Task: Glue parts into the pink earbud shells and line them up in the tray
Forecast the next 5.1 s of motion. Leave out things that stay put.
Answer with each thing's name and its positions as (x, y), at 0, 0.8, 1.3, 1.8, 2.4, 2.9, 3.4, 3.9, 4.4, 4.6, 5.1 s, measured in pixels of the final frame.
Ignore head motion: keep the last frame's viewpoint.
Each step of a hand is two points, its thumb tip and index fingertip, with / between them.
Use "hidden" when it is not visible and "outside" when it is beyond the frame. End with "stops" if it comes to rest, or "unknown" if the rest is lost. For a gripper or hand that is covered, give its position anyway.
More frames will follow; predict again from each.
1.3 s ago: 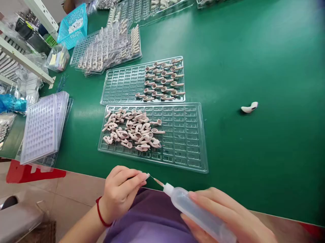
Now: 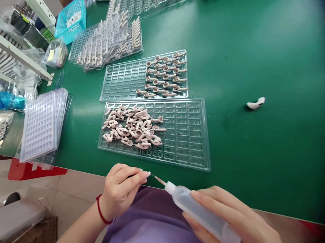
translucent needle-tip glue bottle: (201, 213) (177, 233) (171, 225) (170, 226) (174, 221) (206, 230) (246, 223) (248, 208) (251, 209) (253, 211) (240, 209)
pink earbud shell: (146, 175) (153, 199) (151, 196) (152, 195) (154, 195) (153, 202) (149, 172) (136, 80) (140, 84) stops
pink earbud shell: hidden hidden hidden hidden hidden hidden hidden hidden hidden (141, 116) (135, 152)
left hand: (141, 177)/(149, 174) (157, 199)/(156, 198) (158, 195)/(159, 201) (159, 196)/(159, 201) (161, 194)/(161, 200) (156, 205)/(156, 201) (152, 173)/(152, 170) (133, 80)/(140, 83) (146, 106)/(142, 105) (142, 119)/(141, 118) (136, 156)/(140, 151)
right hand: (194, 208)/(190, 193) (172, 209)/(166, 209) (172, 203)/(162, 203) (174, 204)/(162, 205) (176, 203)/(163, 202) (180, 204)/(185, 203) (199, 194)/(213, 192) (206, 184)/(219, 182) (209, 184)/(221, 183) (208, 183)/(223, 183) (194, 187)/(205, 181)

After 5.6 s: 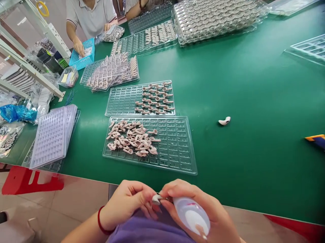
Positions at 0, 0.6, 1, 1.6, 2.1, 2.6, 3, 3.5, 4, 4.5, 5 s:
translucent needle-tip glue bottle: (192, 215) (187, 202) (189, 208) (188, 208) (188, 210) (196, 209) (175, 222) (163, 217) (164, 219) (164, 220) (170, 224)
pink earbud shell: (156, 199) (140, 178) (141, 178) (141, 178) (142, 178) (141, 178) (150, 202) (148, 196) (149, 196) (149, 195) (147, 200)
left hand: (154, 197)/(159, 202) (138, 182)/(143, 179) (138, 182)/(143, 179) (138, 182)/(143, 179) (139, 182)/(143, 178) (138, 181)/(143, 178) (154, 207)/(156, 205) (154, 198)/(156, 207) (154, 197)/(157, 207) (155, 197)/(158, 205) (153, 205)/(154, 204)
right hand: (167, 202)/(168, 199) (182, 207)/(181, 190) (183, 211)/(176, 193) (181, 209)/(173, 191) (183, 210)/(174, 192) (187, 209)/(183, 189) (173, 207)/(164, 201) (171, 203)/(158, 203) (168, 206)/(158, 205) (167, 206)/(157, 204) (168, 206)/(161, 207)

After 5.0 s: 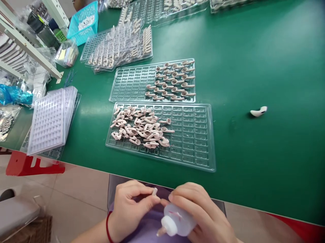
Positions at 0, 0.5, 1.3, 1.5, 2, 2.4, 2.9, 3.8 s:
translucent needle-tip glue bottle: (178, 219) (212, 218) (249, 198) (244, 196) (246, 196) (249, 197) (234, 191) (194, 181)
pink earbud shell: (154, 194) (153, 194) (143, 107) (143, 77) (146, 76) (151, 78) stops
pink earbud shell: hidden hidden hidden hidden hidden hidden (153, 140) (157, 166)
left hand: (159, 197)/(160, 196) (157, 197)/(156, 193) (142, 107)/(147, 107) (139, 78)/(144, 80) (143, 77)/(148, 79) (158, 119)/(154, 116) (157, 145)/(152, 147) (167, 178)/(160, 167)
right hand: (176, 200)/(169, 202) (191, 203)/(198, 196) (214, 181)/(231, 178) (211, 179)/(226, 176) (214, 180)/(228, 177) (213, 181)/(230, 177) (200, 175)/(213, 169) (173, 172)/(180, 165)

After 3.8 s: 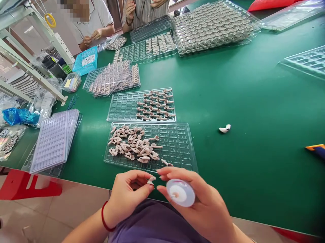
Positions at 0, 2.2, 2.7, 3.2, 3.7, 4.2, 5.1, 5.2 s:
translucent needle-tip glue bottle: (180, 193) hidden hidden hidden (168, 228) (167, 229) (185, 234) (194, 233)
pink earbud shell: (151, 180) (145, 188) (145, 188) (145, 193) (152, 205) (152, 204) (155, 217) (155, 215)
left hand: (160, 191)/(154, 181) (142, 191)/(147, 189) (142, 191)/(147, 189) (145, 197)/(150, 195) (157, 208)/(158, 215) (157, 207)/(158, 215) (165, 226)/(159, 220) (165, 227)/(159, 219)

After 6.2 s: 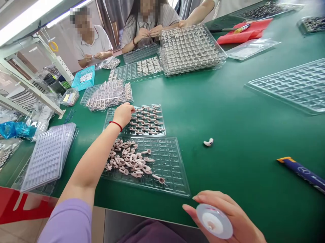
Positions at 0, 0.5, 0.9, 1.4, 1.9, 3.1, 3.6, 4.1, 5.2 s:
translucent needle-tip glue bottle: (214, 221) (225, 222) (226, 220) (208, 214) (187, 232) (190, 242) outside outside (188, 240)
pink earbud shell: (159, 179) (159, 179) (161, 185) (163, 195) (161, 219) (141, 204) (160, 235) outside (141, 205)
left hand: (131, 111)/(135, 113) (162, 146)/(156, 146) (169, 188)/(158, 180) (162, 197)/(166, 197) (166, 229)/(162, 221) (137, 208)/(142, 202) (157, 236)/(164, 234) outside (140, 207)/(144, 205)
right hand: (190, 206)/(199, 201) (194, 203)/(206, 199) (196, 203)/(209, 200) (185, 204)/(191, 198) (170, 224)/(172, 219) outside/(176, 221) outside/(180, 230) outside/(183, 239) (185, 239)/(173, 217)

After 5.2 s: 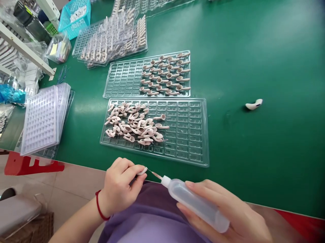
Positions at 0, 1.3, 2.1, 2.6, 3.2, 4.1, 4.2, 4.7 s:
translucent needle-tip glue bottle: (196, 203) (183, 217) (164, 209) (161, 207) (198, 176) stops
pink earbud shell: (143, 171) (152, 193) (150, 188) (149, 187) (129, 67) (139, 61) stops
left hand: (141, 172)/(145, 170) (155, 196)/(157, 194) (155, 187)/(156, 194) (156, 193)/(156, 198) (127, 71)/(133, 69) (135, 62)/(141, 61) (135, 61)/(141, 62) (138, 63)/(138, 66)
right hand: (188, 200)/(183, 184) (175, 202)/(171, 194) (170, 196)/(159, 195) (171, 194)/(159, 192) (194, 170)/(188, 163) (197, 167)/(189, 160) stops

